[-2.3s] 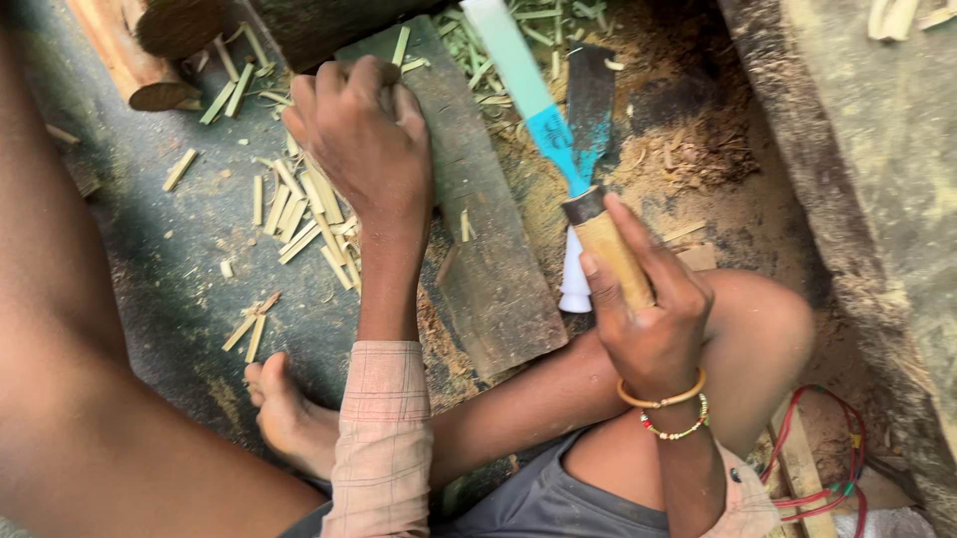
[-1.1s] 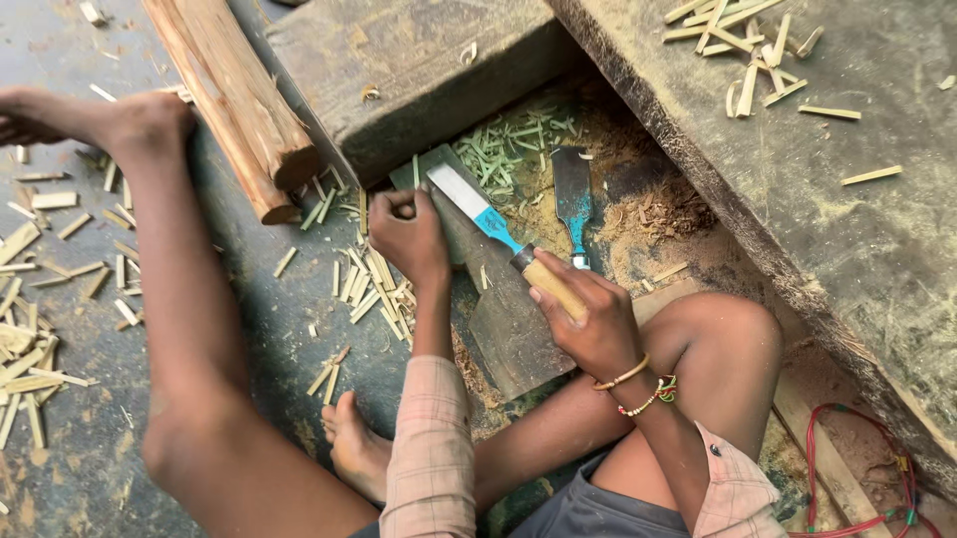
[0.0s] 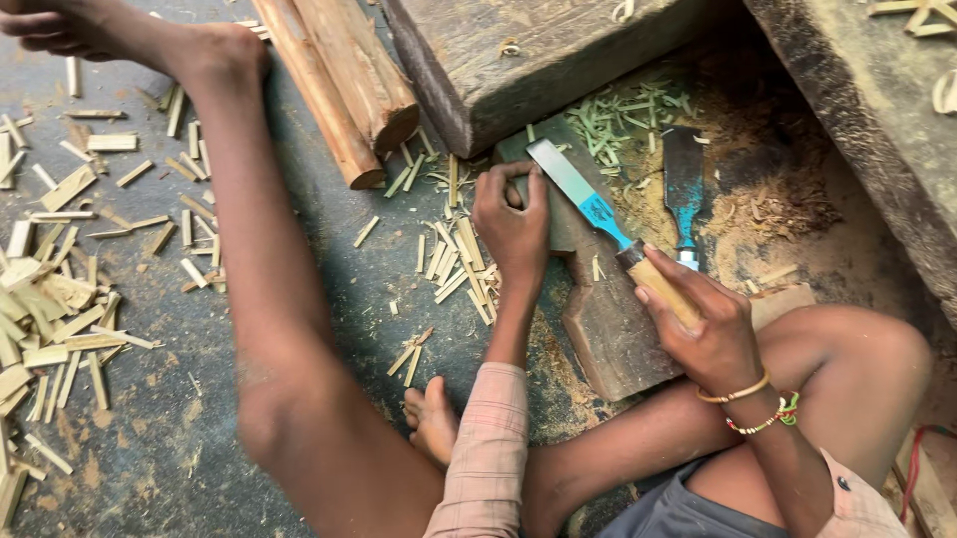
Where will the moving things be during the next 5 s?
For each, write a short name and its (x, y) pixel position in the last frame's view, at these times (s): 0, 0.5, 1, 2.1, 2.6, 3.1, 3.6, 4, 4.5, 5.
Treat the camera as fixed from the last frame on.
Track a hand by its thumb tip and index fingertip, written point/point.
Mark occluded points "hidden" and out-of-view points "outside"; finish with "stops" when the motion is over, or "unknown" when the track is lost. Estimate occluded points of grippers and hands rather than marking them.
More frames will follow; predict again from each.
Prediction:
blue chisel with wooden handle: (616, 235) (624, 240) (625, 241) (611, 218) (638, 232) (623, 237) (609, 225) (659, 216) (633, 238) (621, 227)
left hand: (535, 177)/(530, 174) (536, 172)/(514, 176) (539, 173)/(523, 183) (534, 182)/(520, 190) (528, 183)/(514, 192) (532, 178)/(512, 185) (521, 179)/(504, 184) (530, 170)/(509, 176) (536, 181)/(518, 184) (545, 177)/(525, 185)
right hand: (642, 293)/(648, 245) (656, 304)/(660, 254) (651, 306)/(657, 255) (638, 283)/(641, 235) (664, 297)/(673, 255) (663, 295)/(661, 253) (637, 285)/(641, 242) (677, 282)/(695, 235) (666, 300)/(666, 250) (648, 278)/(657, 238)

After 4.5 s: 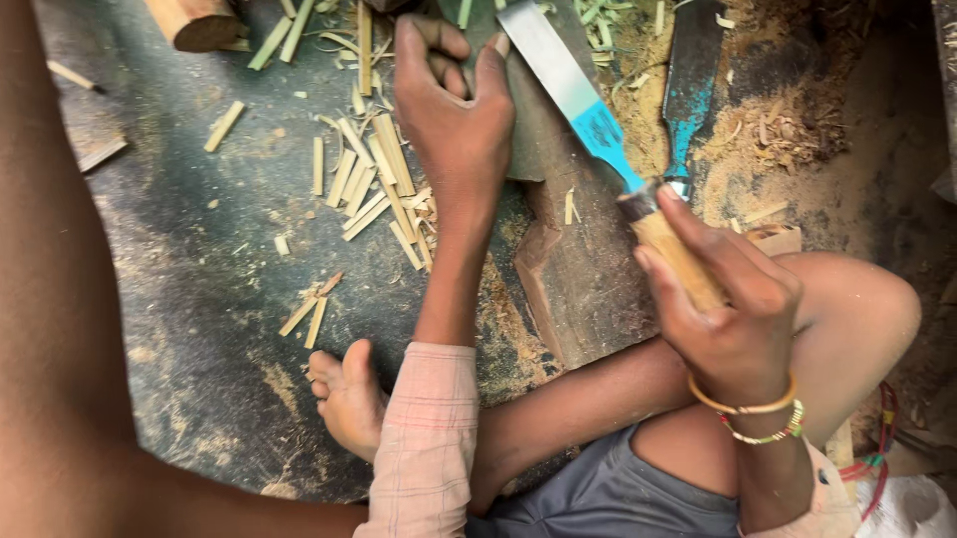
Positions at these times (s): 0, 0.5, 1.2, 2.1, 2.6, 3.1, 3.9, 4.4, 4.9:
blue chisel with wooden handle: (621, 164) (608, 146) (639, 165) (655, 168) (623, 163) (622, 165) (634, 197) (633, 190) (625, 181)
thin bamboo strip: (501, 7) outside outside outside (484, 32) hidden hidden hidden hidden
left hand: (488, 51)/(460, 53) (502, 47)/(471, 56) (496, 46)/(504, 22) (505, 28)/outside (491, 39)/(466, 15) (492, 54)/(463, 16) (455, 63)/(489, 32) unknown
right hand: (648, 254)/(666, 190) (629, 221)/(658, 172) (666, 255)/(679, 195) (675, 257)/(711, 208) (654, 243)/(683, 191) (652, 245)/(679, 192) (658, 271)/(689, 226) (656, 265)/(687, 222) (659, 259)/(686, 206)

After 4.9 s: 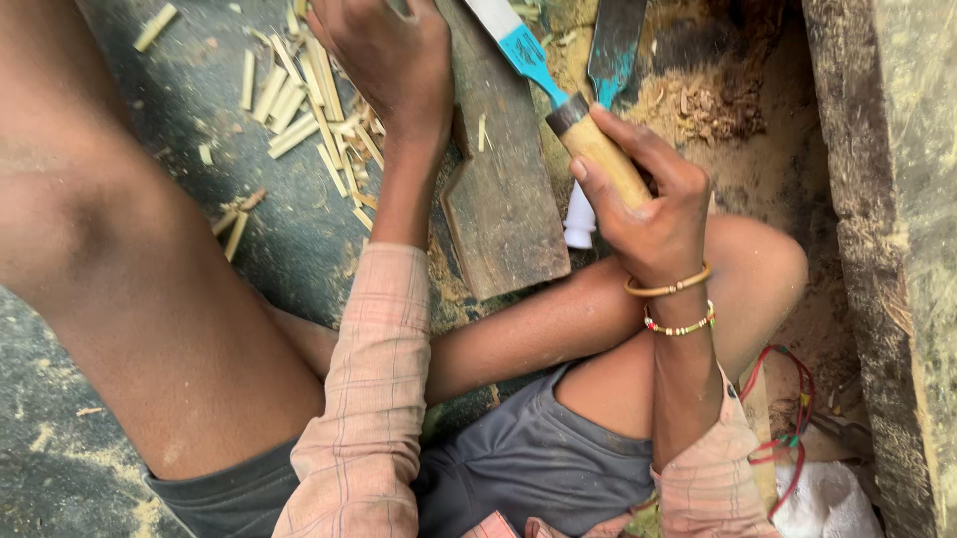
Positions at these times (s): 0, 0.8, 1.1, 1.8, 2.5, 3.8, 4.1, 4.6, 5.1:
blue chisel with wooden handle: (547, 84) (512, 36) (529, 66) (534, 64) (524, 48) (492, 1) (555, 30) (525, 28) (508, 36)
right hand: (579, 164)/(600, 110) (538, 121)/(561, 68) (560, 146)/(580, 93) (554, 138)/(583, 78) (553, 123)/(574, 61) (520, 90)/(538, 24) (579, 107)/(604, 52) (559, 111)/(573, 39) (523, 108)/(546, 46)

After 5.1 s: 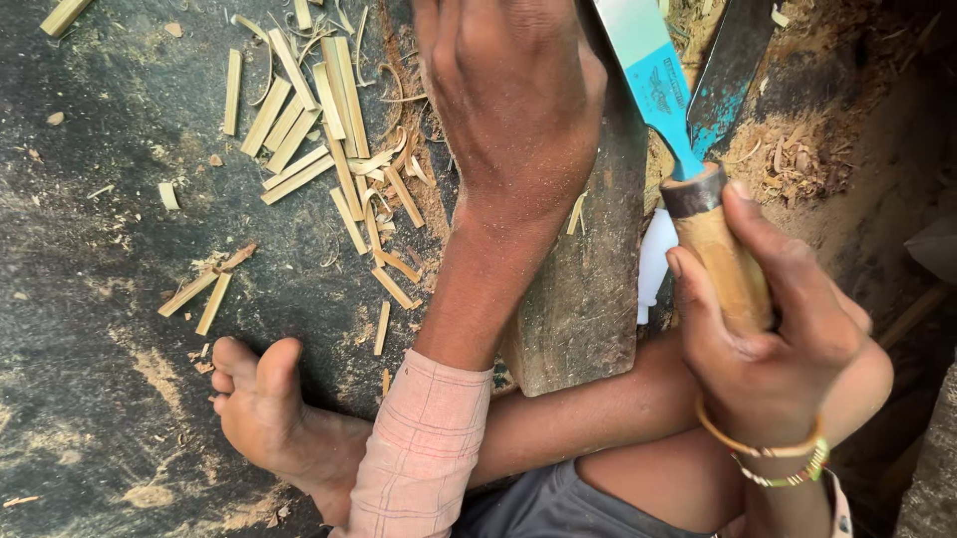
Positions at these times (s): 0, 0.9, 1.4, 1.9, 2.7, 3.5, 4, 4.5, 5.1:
blue chisel with wooden handle: (680, 146) (777, 121) (808, 138) (875, 123) (858, 133) (876, 167) (801, 173) (830, 157) (772, 212)
right hand: (676, 245)/(737, 189) (765, 246)/(785, 179) (786, 256)/(800, 187) (830, 249)/(829, 182) (796, 245)/(844, 184) (788, 308)/(822, 209) (754, 316)/(783, 210) (749, 302)/(805, 201) (727, 341)/(784, 243)

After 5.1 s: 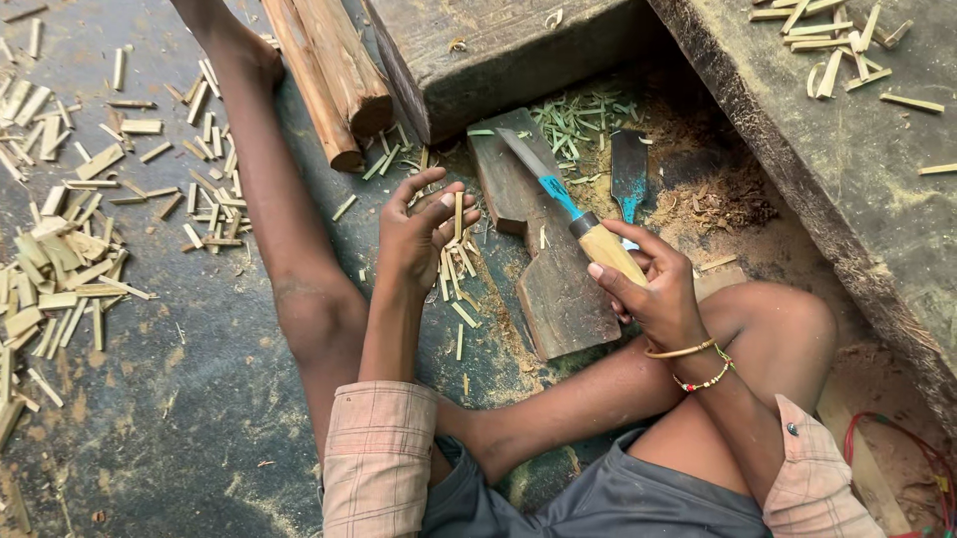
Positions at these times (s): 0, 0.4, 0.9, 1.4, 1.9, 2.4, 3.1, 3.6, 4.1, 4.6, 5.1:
blue chisel with wooden handle: (568, 205) (569, 205) (542, 193) (607, 172) (611, 167) (588, 189) (564, 198) (578, 188) (563, 199) (571, 200) (573, 205)
thin bamboo strip: (458, 217) (464, 208) (454, 200) (496, 137) (500, 127) (488, 128) (488, 128) (488, 128) (493, 123) (493, 122) (496, 137)
left hand: (450, 196)/(441, 172) (465, 200)/(455, 180) (456, 188)/(429, 176) (494, 141)/(485, 130) (506, 149)/(488, 132) (509, 182)/(466, 164) (619, 329)/(563, 255) (490, 166)/(487, 157) (500, 155)/(488, 151) (499, 153)/(489, 151) (498, 164)/(487, 163)
right hand: (592, 271)/(602, 223) (595, 273)/(606, 225) (571, 251)/(580, 206) (624, 235)/(638, 196) (627, 231)/(640, 193) (612, 253)/(629, 210) (593, 257)/(604, 215) (605, 250)/(612, 207) (594, 254)/(599, 214) (601, 256)/(605, 213) (608, 258)/(609, 221)

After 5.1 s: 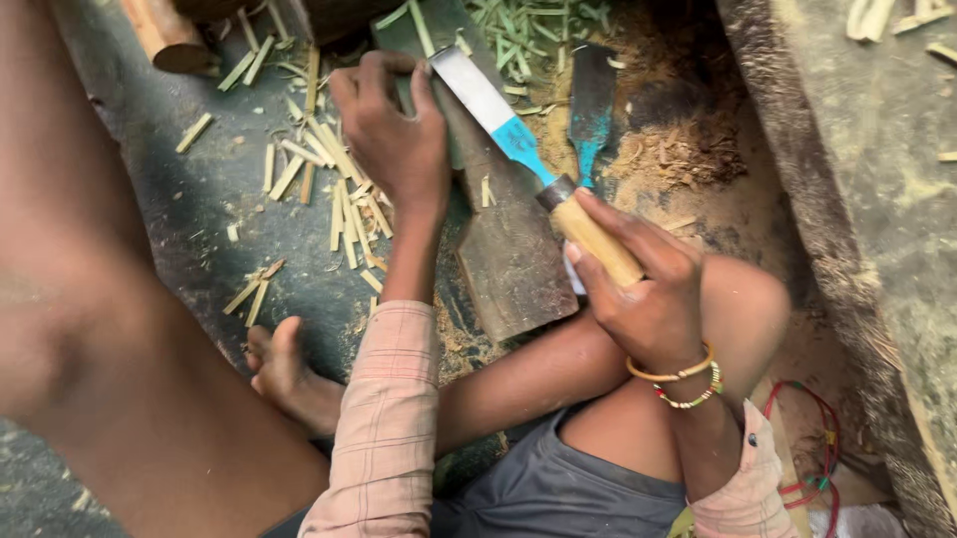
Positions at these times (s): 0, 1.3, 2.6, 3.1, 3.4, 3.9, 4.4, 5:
blue chisel with wooden handle: (535, 164) (528, 165) (529, 146) (529, 144) (529, 155) (522, 138) (517, 114) (532, 153)
thin bamboo strip: (420, 28) hidden (403, 6) outside (401, 1) (407, 3) (414, 6) (400, 3)
left hand: (420, 70)/(404, 68) (424, 69)/(409, 77) (423, 65)/(405, 72) (422, 65)/(401, 72) (425, 69)/(386, 58) (425, 51)/(394, 47) (426, 65)/(405, 70) (421, 63)/(403, 77)
right hand: (575, 247)/(584, 197) (553, 244)/(569, 198) (561, 228)/(564, 163) (562, 223)/(563, 159) (558, 227)/(561, 169) (545, 210)/(551, 156) (554, 190)/(565, 131) (568, 228)/(571, 167)

